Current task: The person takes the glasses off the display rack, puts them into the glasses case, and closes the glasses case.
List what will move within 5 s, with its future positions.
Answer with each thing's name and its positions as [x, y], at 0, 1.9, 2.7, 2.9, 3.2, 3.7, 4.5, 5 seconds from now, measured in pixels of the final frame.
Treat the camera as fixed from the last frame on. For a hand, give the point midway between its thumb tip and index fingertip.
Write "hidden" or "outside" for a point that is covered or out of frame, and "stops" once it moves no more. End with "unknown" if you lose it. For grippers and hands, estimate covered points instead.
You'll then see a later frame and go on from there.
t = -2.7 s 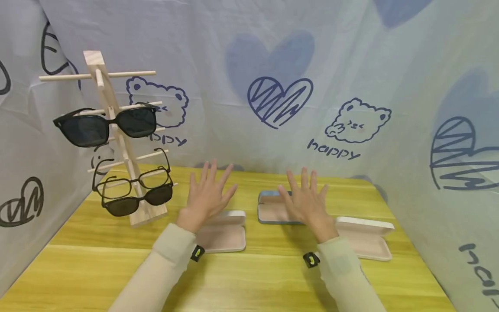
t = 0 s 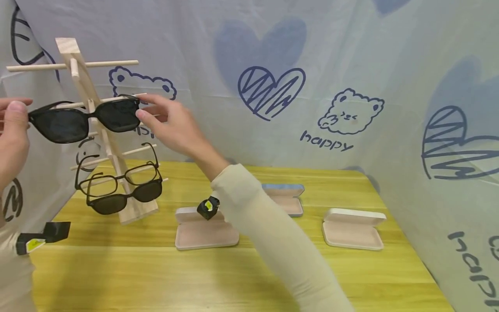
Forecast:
large black sunglasses: [91, 117] [126, 129] [190, 156] [203, 164] [215, 174] [225, 187] [231, 198] [232, 199]
left hand: [30, 105] [70, 115] [156, 147] [171, 153] [185, 162] [198, 175] [205, 184] [207, 186]
right hand: [141, 107] [178, 113] [225, 139] [234, 146] [244, 157] [251, 170] [256, 183] [256, 184]

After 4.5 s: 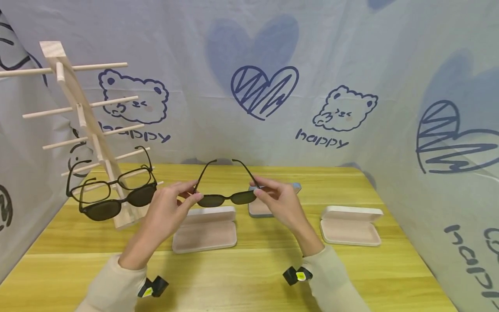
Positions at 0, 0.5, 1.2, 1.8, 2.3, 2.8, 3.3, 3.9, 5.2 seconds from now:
large black sunglasses: [227, 198] [228, 199] [230, 200] [230, 201] [228, 203] [227, 205] [226, 206] [225, 209] [209, 229]
left hand: [201, 185] [203, 187] [205, 187] [205, 188] [204, 190] [204, 193] [204, 196] [204, 202] [189, 221]
right hand: [252, 182] [252, 184] [251, 187] [250, 189] [249, 190] [247, 192] [246, 193] [247, 196] [233, 216]

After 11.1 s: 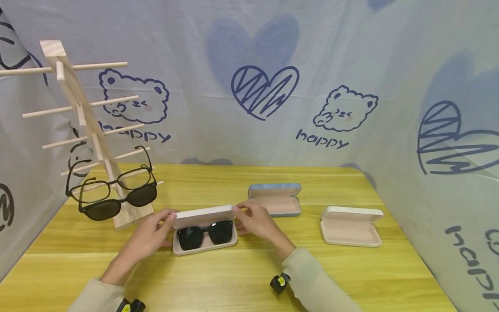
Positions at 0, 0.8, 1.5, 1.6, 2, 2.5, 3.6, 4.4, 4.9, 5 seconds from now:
left hand: [181, 210] [183, 212] [182, 212] [182, 213] [183, 213] [183, 213] [183, 219] [184, 223] [183, 227] [182, 227]
right hand: [232, 205] [230, 207] [230, 207] [230, 207] [230, 207] [230, 209] [230, 213] [232, 217] stops

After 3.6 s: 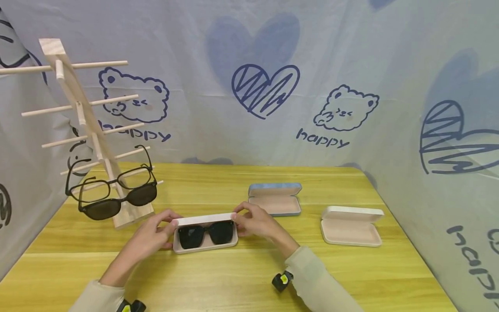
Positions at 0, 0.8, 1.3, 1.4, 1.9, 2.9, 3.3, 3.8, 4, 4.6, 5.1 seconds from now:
left hand: [183, 218] [184, 222] [183, 226] [183, 227] [181, 230] [183, 236] [183, 237] [182, 232] [179, 225] [126, 207] [77, 189]
right hand: [231, 213] [232, 217] [233, 218] [233, 219] [232, 220] [234, 227] [233, 227] [233, 222] [233, 212] [206, 187] [175, 174]

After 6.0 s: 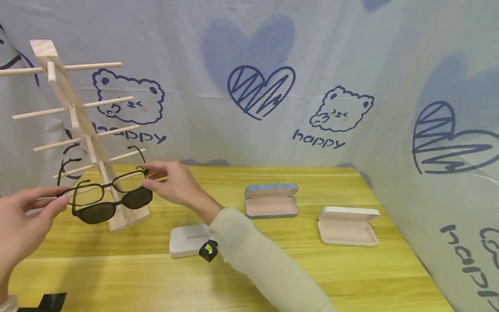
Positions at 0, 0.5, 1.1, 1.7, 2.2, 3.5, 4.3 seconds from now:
black-framed clear eyeglasses: [108, 185] [107, 186] [119, 188] [135, 191] [158, 196] [208, 203] [221, 208]
left hand: [74, 190] [69, 191] [81, 194] [95, 198] [124, 203] [180, 206] [192, 199]
right hand: [146, 173] [147, 173] [159, 169] [172, 170] [191, 175] [234, 184] [245, 192]

